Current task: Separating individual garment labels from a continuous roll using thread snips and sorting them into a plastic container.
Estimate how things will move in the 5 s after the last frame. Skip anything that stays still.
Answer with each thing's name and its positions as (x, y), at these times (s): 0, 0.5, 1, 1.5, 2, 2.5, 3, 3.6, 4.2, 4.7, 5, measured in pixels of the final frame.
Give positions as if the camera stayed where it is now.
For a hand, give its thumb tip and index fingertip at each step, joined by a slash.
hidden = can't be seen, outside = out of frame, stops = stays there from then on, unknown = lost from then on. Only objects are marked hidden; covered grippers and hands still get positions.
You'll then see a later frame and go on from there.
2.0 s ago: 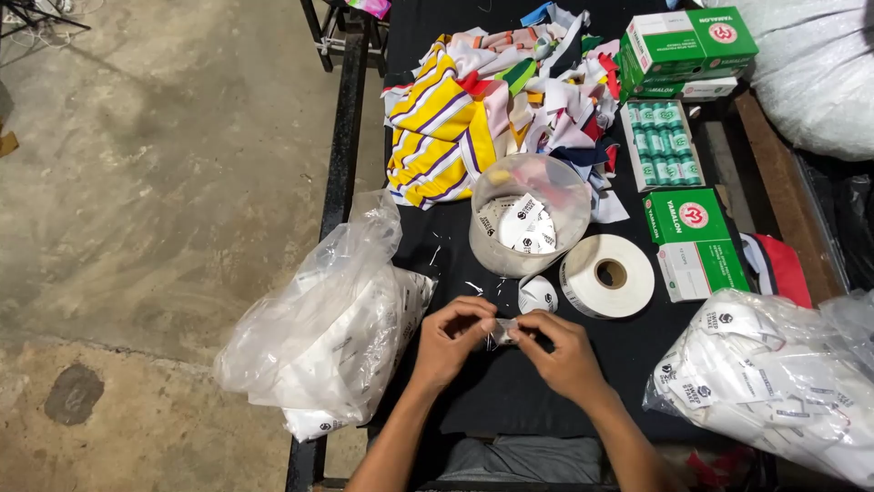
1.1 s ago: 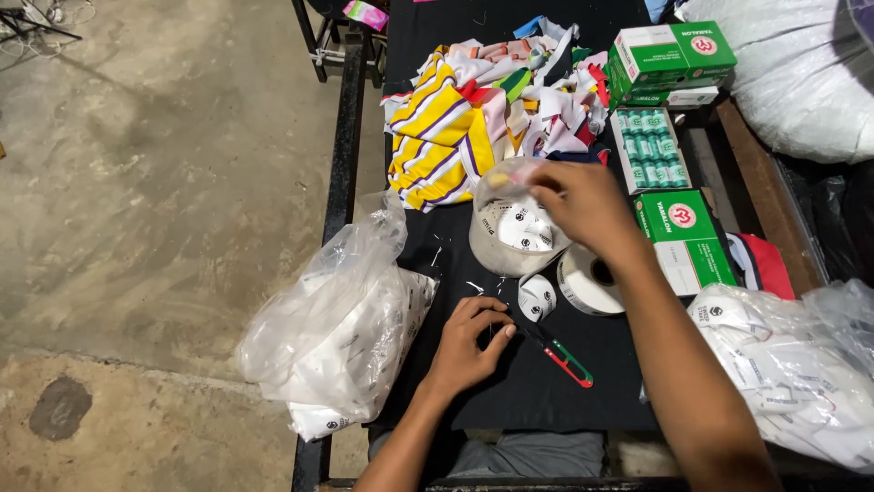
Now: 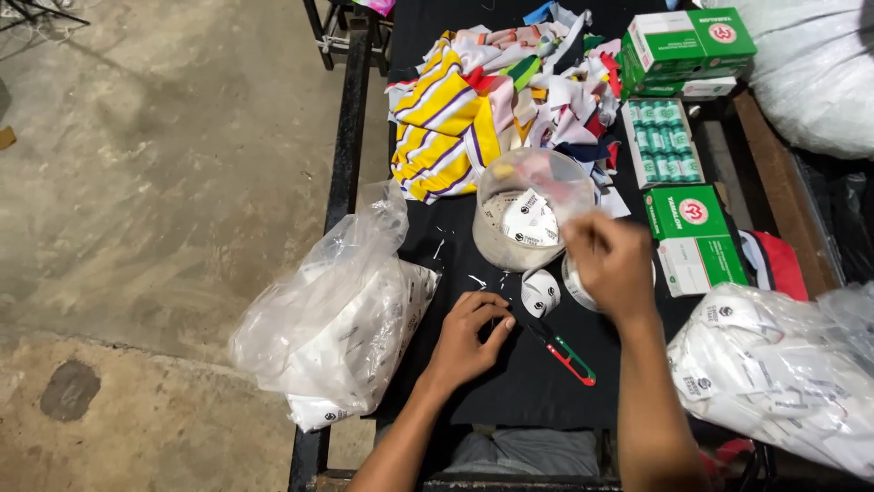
white printed label strip on a roll: (541, 292) (534, 297) (533, 337) (517, 348) (510, 318) (513, 316) (513, 310) (507, 306) (508, 310) (502, 295) (521, 306)
left hand: (512, 317)/(509, 321) (511, 320)/(512, 320) (516, 345)/(527, 305) (506, 323)/(522, 323) (512, 324)/(509, 317) (507, 328)/(506, 321) (507, 330)/(508, 322) (495, 312)/(489, 320) (492, 324)/(499, 312) (483, 308)/(494, 314) (522, 344)/(524, 332)
right hand: (565, 228)/(566, 245) (547, 298)/(550, 288) (562, 349)/(537, 325) (552, 365)/(519, 342) (522, 369)/(513, 384) (530, 320)/(538, 340) (528, 314)/(528, 311) (547, 296)/(542, 317) (529, 304)/(515, 314) (511, 319)/(499, 338) (523, 304)/(520, 314)

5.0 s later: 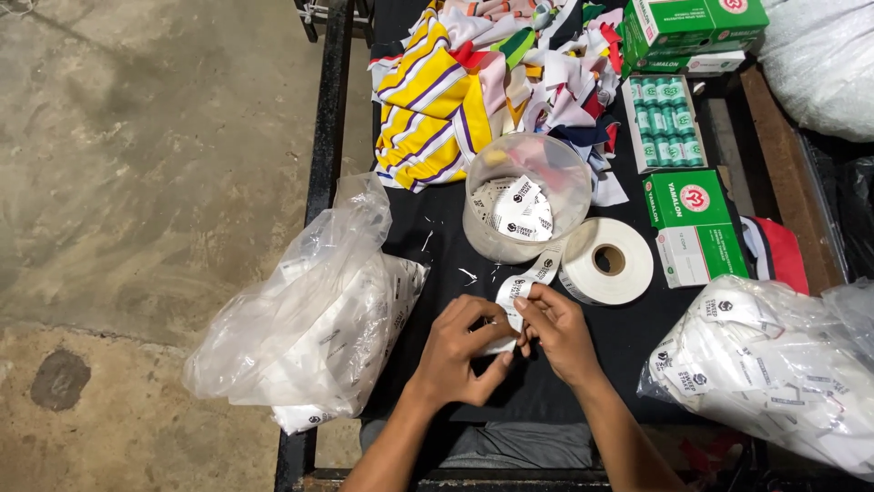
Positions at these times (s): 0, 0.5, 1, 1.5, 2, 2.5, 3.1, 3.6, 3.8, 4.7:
left hand: (513, 350)/(515, 336) (498, 321)/(487, 306) (503, 316)/(495, 300) (497, 305)/(496, 298) stops
right hand: (515, 302)/(512, 312) (514, 308)/(508, 319) (516, 309)/(510, 312) (512, 307)/(507, 295) (509, 307)/(503, 295) (509, 304)/(504, 292) (508, 307)/(501, 293) (508, 306)/(502, 297) (504, 308)/(499, 299) (513, 303)/(507, 304)

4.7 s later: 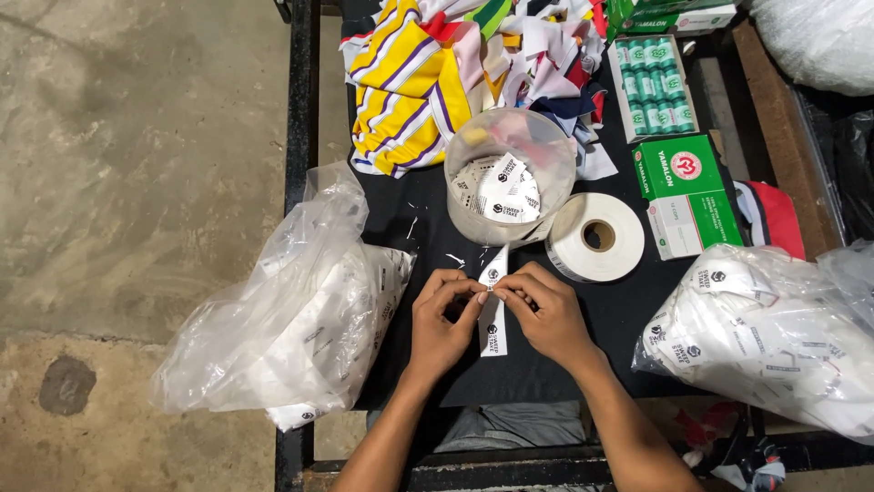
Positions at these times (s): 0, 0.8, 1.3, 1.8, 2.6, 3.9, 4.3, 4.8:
right hand: (500, 287)/(494, 289) (512, 281)/(505, 277) (499, 288)/(495, 288) (501, 289)/(495, 296) (501, 292)/(495, 295) (492, 298)/(484, 296) stops

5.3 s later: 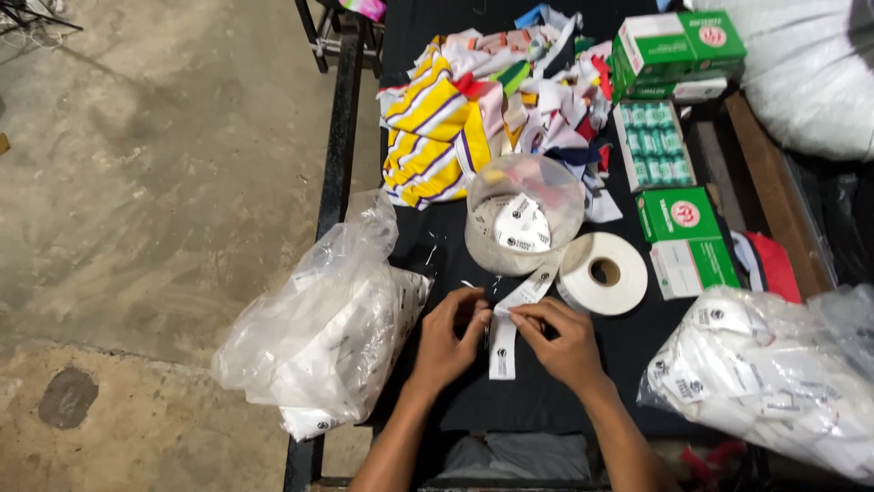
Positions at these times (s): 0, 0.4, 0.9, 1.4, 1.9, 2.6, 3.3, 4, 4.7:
red and green thread snips: hidden hidden hidden (561, 333) (560, 354) (547, 349) (540, 343) stops
white printed label strip on a roll: (504, 314) (510, 322) (508, 315) (506, 315) (507, 320) (503, 327) (509, 328) stops
left hand: (487, 312)/(483, 292) (507, 334)/(504, 301) (504, 324)/(501, 327) (500, 318)/(500, 322) (506, 327)/(505, 323) (510, 338)/(508, 329) (513, 339)/(517, 323) (519, 347)/(521, 326) (518, 345)/(521, 322)
right hand: (514, 314)/(510, 310) (516, 315)/(511, 313) (530, 358)/(547, 350) (563, 347)/(562, 340) (552, 334)/(535, 340) (536, 351)/(528, 349) (534, 346)/(526, 347) stops

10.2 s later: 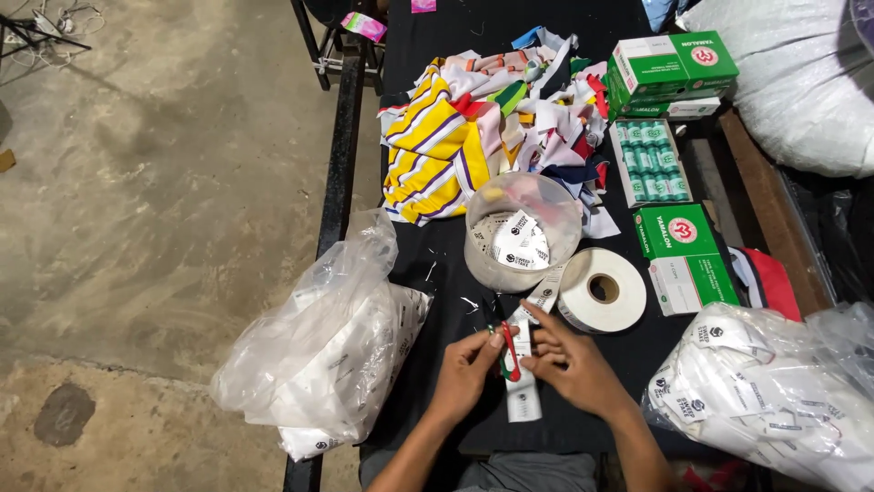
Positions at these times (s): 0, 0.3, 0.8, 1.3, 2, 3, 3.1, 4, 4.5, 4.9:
red and green thread snips: (507, 344) (512, 346) (495, 340) (487, 355) (496, 344) (497, 353) (501, 355) (498, 361) stops
white printed label strip on a roll: (523, 348) (530, 346) (522, 342) (520, 360) (545, 352) (545, 345) (546, 344) (541, 354) stops
left hand: (501, 336)/(496, 364) (512, 348)/(523, 359) (495, 338)/(510, 344) (488, 342)/(499, 332) (490, 342)/(519, 348) (516, 358)/(528, 347) (517, 362)/(527, 347) (518, 368)/(524, 353) stops
right hand: (520, 362)/(524, 300) (521, 370)/(517, 318) (524, 359)/(515, 318) (516, 367)/(502, 352) (539, 358)/(531, 342) (533, 353)/(528, 338) (533, 353)/(528, 339) (530, 370)/(518, 341) stops

